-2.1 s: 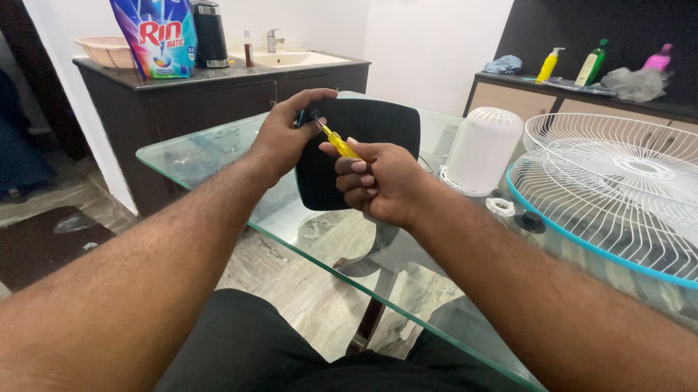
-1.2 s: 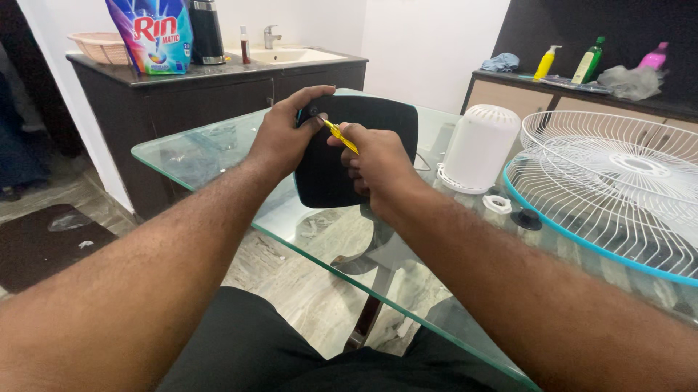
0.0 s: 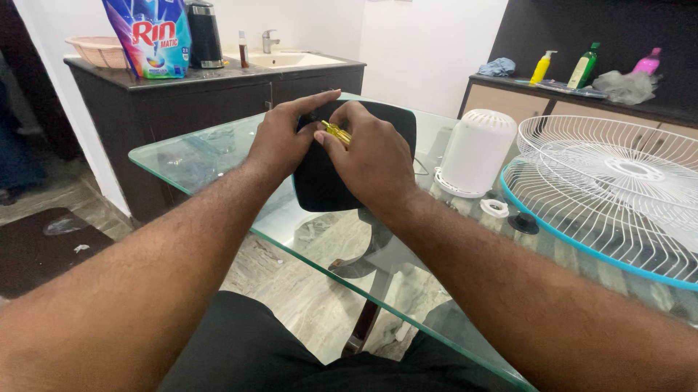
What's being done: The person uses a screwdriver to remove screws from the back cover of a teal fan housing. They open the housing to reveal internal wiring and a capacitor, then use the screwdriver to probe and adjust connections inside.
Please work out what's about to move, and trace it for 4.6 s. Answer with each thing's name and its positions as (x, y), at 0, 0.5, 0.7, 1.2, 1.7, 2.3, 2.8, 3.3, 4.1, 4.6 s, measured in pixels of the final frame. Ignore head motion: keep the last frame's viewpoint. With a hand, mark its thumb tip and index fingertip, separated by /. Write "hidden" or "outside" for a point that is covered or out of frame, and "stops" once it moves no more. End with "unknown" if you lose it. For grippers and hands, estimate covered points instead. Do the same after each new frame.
left hand: (324, 128)/(339, 91) (325, 125)/(337, 100) (324, 120)/(337, 108) stops
right hand: (319, 133)/(336, 120) (330, 130)/(341, 121) (323, 131)/(329, 129) (329, 113)/(345, 114) (334, 130)/(352, 126) (329, 120)/(344, 120) (330, 125)/(334, 114) (326, 120)/(335, 113) (335, 128)/(349, 123) (334, 131)/(330, 124)

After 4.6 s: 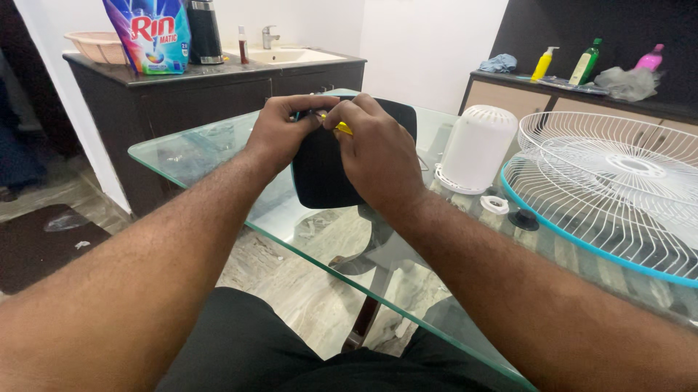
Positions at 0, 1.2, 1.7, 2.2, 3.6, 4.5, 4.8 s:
right hand: (334, 126)/(330, 120) (331, 122)/(349, 117) (331, 120)/(343, 115) (314, 133)/(323, 122) (314, 126)/(322, 109) (327, 132)/(322, 121) (328, 127)/(338, 126)

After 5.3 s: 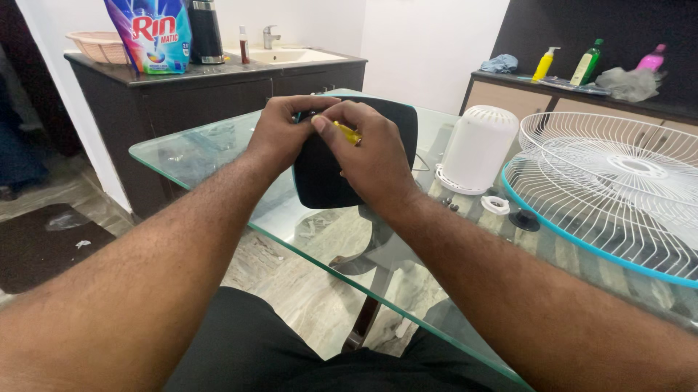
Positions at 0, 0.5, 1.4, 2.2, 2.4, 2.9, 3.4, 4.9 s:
yellow screwdriver: (344, 131) (348, 131) (350, 134) (351, 104) (340, 101) (332, 104) (335, 103) (347, 107)
right hand: (317, 122)/(322, 120) (329, 123)/(336, 126) (329, 124)/(331, 124) (322, 118)/(332, 121) (312, 115)/(325, 123) stops

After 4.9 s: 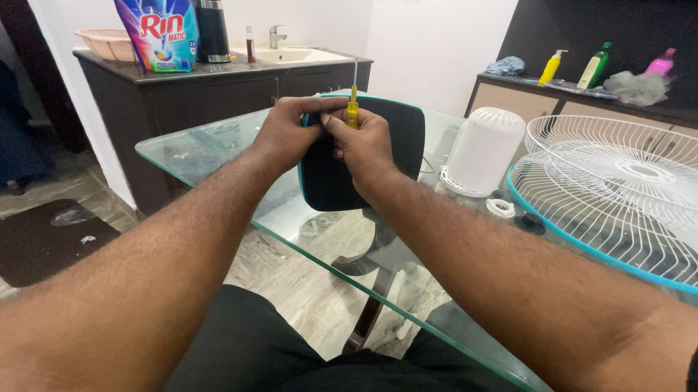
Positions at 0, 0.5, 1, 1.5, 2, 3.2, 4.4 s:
yellow screwdriver: (353, 107) (349, 104) (336, 103) (339, 101) (345, 102) (464, 184) (472, 198)
right hand: (324, 116)/(328, 122) (322, 115)/(328, 117) (322, 115)/(326, 115) (325, 117)/(330, 117) (328, 119)/(333, 123) (457, 193)/(457, 181) (464, 206)/(473, 200)

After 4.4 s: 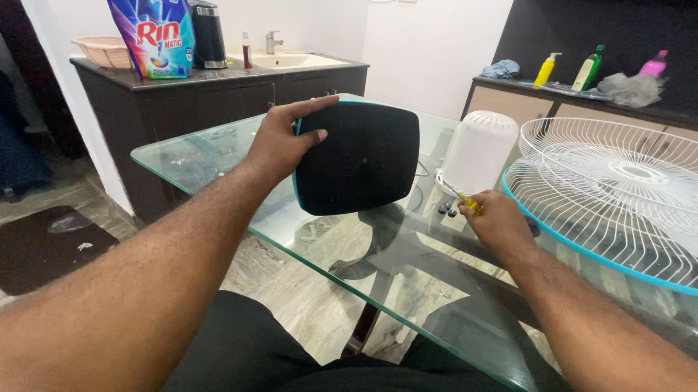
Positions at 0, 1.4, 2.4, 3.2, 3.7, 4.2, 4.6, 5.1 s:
yellow screwdriver: (468, 201) (430, 185) (451, 187) (454, 183) (437, 183) (415, 190) (393, 201) (386, 204)
black vented cover plate: (358, 158) (358, 157) (372, 158) (369, 161) (344, 164) (320, 170) (297, 185) (272, 201)
teal fan housing: (356, 156) (356, 155) (361, 149) (355, 146) (371, 129) stops
left hand: (329, 137)/(339, 99) (326, 137)/(341, 97) (322, 166)/(300, 101) (317, 163)/(294, 113) (275, 158)/(268, 129) (248, 154)/(244, 141) (210, 154)/(237, 159) (202, 189)/(214, 182)
right hand: (460, 209)/(469, 204) (406, 189)/(413, 178) (429, 181)/(429, 188) (440, 172)/(433, 185) (426, 172)/(413, 180) (392, 189)/(386, 192) (370, 212)/(370, 204) (366, 219)/(359, 212)

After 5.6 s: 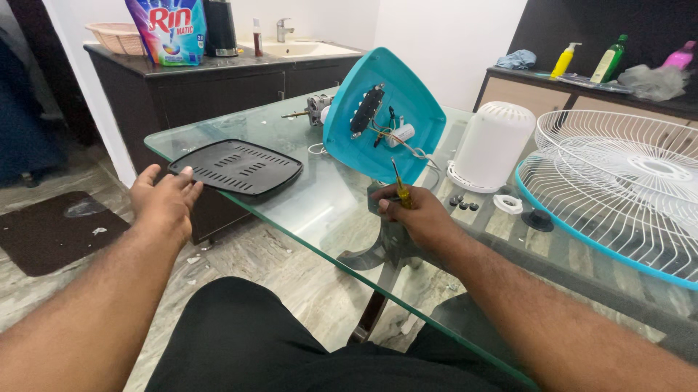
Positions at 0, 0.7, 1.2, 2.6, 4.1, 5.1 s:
yellow screwdriver: (401, 191) (417, 181) (391, 184) (385, 187) (422, 177) (430, 171)
teal fan housing: (385, 118) (385, 118) (385, 114) (368, 141) stops
left hand: (187, 173)/(158, 168) (226, 159)/(197, 144) (338, 141)/(324, 119) (319, 182)/(315, 154) (330, 175)/(323, 158) (333, 147)/(324, 80)
right hand: (381, 204)/(375, 201) (394, 187)/(392, 185) (386, 194)/(386, 195) (384, 196)/(379, 195) (411, 179)/(408, 174) (417, 181)/(418, 178)

